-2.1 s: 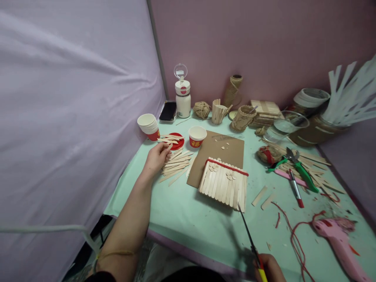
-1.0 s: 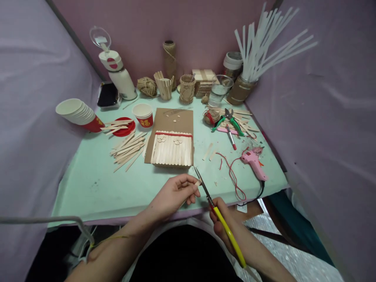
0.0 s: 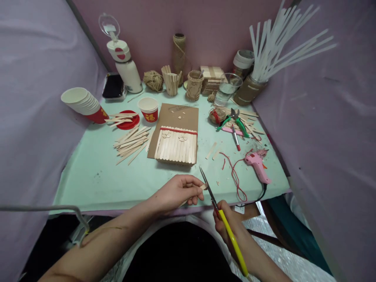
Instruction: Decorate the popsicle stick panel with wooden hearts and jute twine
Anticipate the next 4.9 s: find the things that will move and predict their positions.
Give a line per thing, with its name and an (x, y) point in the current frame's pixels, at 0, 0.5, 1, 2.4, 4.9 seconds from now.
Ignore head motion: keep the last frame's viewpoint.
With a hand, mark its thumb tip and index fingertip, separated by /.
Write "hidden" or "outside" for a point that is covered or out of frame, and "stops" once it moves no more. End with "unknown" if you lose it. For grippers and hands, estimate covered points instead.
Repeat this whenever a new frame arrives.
wooden popsicle stick: (195, 192) (189, 197) (187, 197) (194, 186) hidden
left hand: (207, 189)/(206, 191) (201, 193)/(201, 198) (198, 193)/(197, 201) (203, 183)/(201, 189) (166, 172)/(168, 168)
right hand: (213, 215)/(217, 220) (211, 224)/(220, 226) (208, 220)/(217, 225) (209, 222)/(216, 216) unknown

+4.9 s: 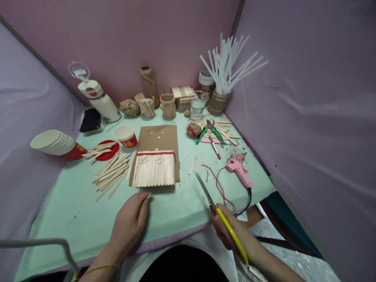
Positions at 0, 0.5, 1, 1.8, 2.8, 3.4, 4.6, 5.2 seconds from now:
scissors with yellow and red handles: hidden hidden (234, 196) (234, 196) (193, 224) (184, 228) (193, 225) (190, 234)
small rounded wooden piece: hidden hidden hidden hidden (163, 210) (158, 218) (165, 220) (166, 220)
left hand: (148, 200)/(151, 194) (173, 180)/(175, 175) (217, 130)/(215, 125) (220, 128)/(218, 125) (163, 208)/(162, 207) (160, 212)/(161, 213) (166, 218)/(166, 220) (168, 218)/(170, 217)

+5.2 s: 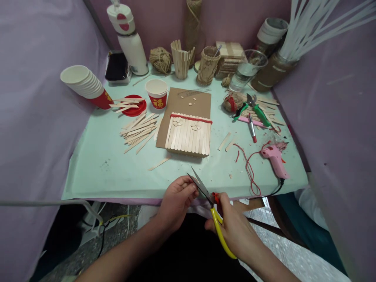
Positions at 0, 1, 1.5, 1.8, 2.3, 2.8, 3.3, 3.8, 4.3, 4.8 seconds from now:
scissors with yellow and red handles: (211, 202) (213, 204) (213, 204) (214, 206) (218, 210) (224, 199) (236, 187) (235, 186) (214, 195) (215, 200)
small rounded wooden piece: (196, 185) (198, 185) (198, 185) (196, 187) (195, 187) (197, 189) (210, 191) (209, 188) (200, 180) (199, 182)
left hand: (200, 183)/(198, 182) (202, 183)/(199, 183) (201, 184)/(200, 185) (201, 189)/(199, 188) (202, 189)/(192, 181) (202, 188)/(192, 182) (211, 190)/(204, 185) (211, 187)/(209, 193) (203, 179)/(201, 181) (204, 183)/(203, 186)
right hand: (209, 220)/(215, 205) (210, 215)/(214, 208) (212, 215)/(214, 206) (213, 222)/(220, 210) (218, 222)/(220, 213) (213, 209)/(226, 206) (212, 189)/(225, 187) (213, 192)/(227, 187) (206, 215)/(218, 196) (205, 216)/(220, 205)

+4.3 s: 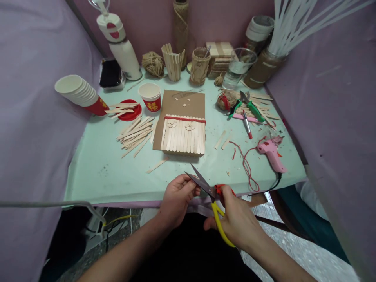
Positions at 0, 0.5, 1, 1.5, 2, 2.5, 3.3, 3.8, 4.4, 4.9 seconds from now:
scissors with yellow and red handles: (212, 193) (214, 198) (222, 196) (231, 183) (230, 176) (213, 186) (213, 189) (216, 193) (234, 182) (232, 181)
small rounded wooden piece: (196, 179) (196, 182) (197, 184) (206, 189) (205, 181) (197, 175) (196, 176) (195, 179) (205, 184) (209, 183)
left hand: (199, 179)/(198, 181) (200, 182)/(200, 185) (199, 182)/(197, 186) (208, 189)/(207, 194) (206, 179)/(206, 184) (195, 174)/(197, 175) (195, 177)/(198, 179) (199, 180)/(199, 187) (210, 185)/(208, 188) (211, 181)/(209, 191)
right hand: (205, 214)/(216, 194) (205, 215)/(218, 203) (217, 209)/(226, 204) (207, 189)/(219, 182) (206, 181)/(218, 175) (209, 202)/(219, 189) (208, 202)/(221, 193) (213, 203)/(223, 195) (212, 185)/(226, 183) (210, 186)/(224, 182)

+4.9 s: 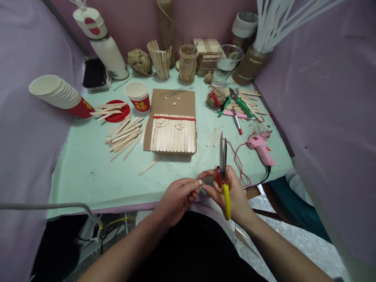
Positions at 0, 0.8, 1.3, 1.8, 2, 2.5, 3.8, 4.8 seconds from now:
scissors with yellow and red handles: (223, 179) (225, 179) (216, 183) (205, 184) (205, 185) (205, 186) (210, 188) (211, 190)
small rounded wooden piece: (200, 182) (202, 183) (194, 178) (188, 173) (188, 173) (188, 175) (191, 180) (192, 181)
left hand: (203, 180)/(201, 190) (204, 180)/(201, 190) (198, 174)/(195, 178) (191, 174)/(189, 177) (191, 175)/(189, 175) (192, 175)/(189, 176) (191, 183)/(193, 182) (190, 185)/(193, 183)
right hand: (201, 185)/(216, 180) (204, 183)/(216, 177) (205, 195)/(216, 183) (204, 197)/(209, 185) (204, 199)/(210, 186) (202, 199)/(211, 190) (205, 209)/(215, 190) (207, 210)/(217, 192)

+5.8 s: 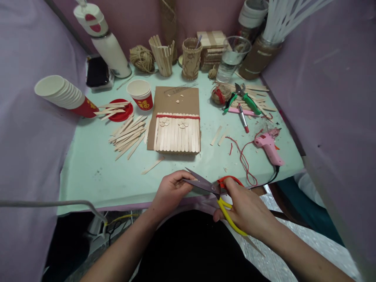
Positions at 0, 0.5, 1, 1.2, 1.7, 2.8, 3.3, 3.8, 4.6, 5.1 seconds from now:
scissors with yellow and red handles: (216, 189) (215, 190) (215, 192) (215, 192) (216, 193) (232, 176) (217, 183) (214, 187) (215, 190) (217, 193)
small rounded wooden piece: (195, 181) (195, 184) (195, 185) (195, 186) (195, 185) (207, 184) (200, 181) (197, 181) stops
left hand: (195, 183)/(196, 182) (193, 187)/(198, 185) (191, 189)/(197, 187) (190, 189)/(196, 188) (194, 188)/(197, 187) (205, 182)/(207, 188) (200, 180)/(199, 180) (197, 184)/(198, 182) (197, 185)/(199, 186) (199, 186)/(201, 186)
right hand: (213, 208)/(221, 190) (213, 209)/(222, 193) (211, 217)/(222, 194) (211, 218)/(223, 195) (213, 210)/(222, 195) (209, 181)/(222, 176) (207, 205)/(217, 184) (211, 210)/(221, 190) (212, 217)/(222, 194) (213, 212)/(224, 195)

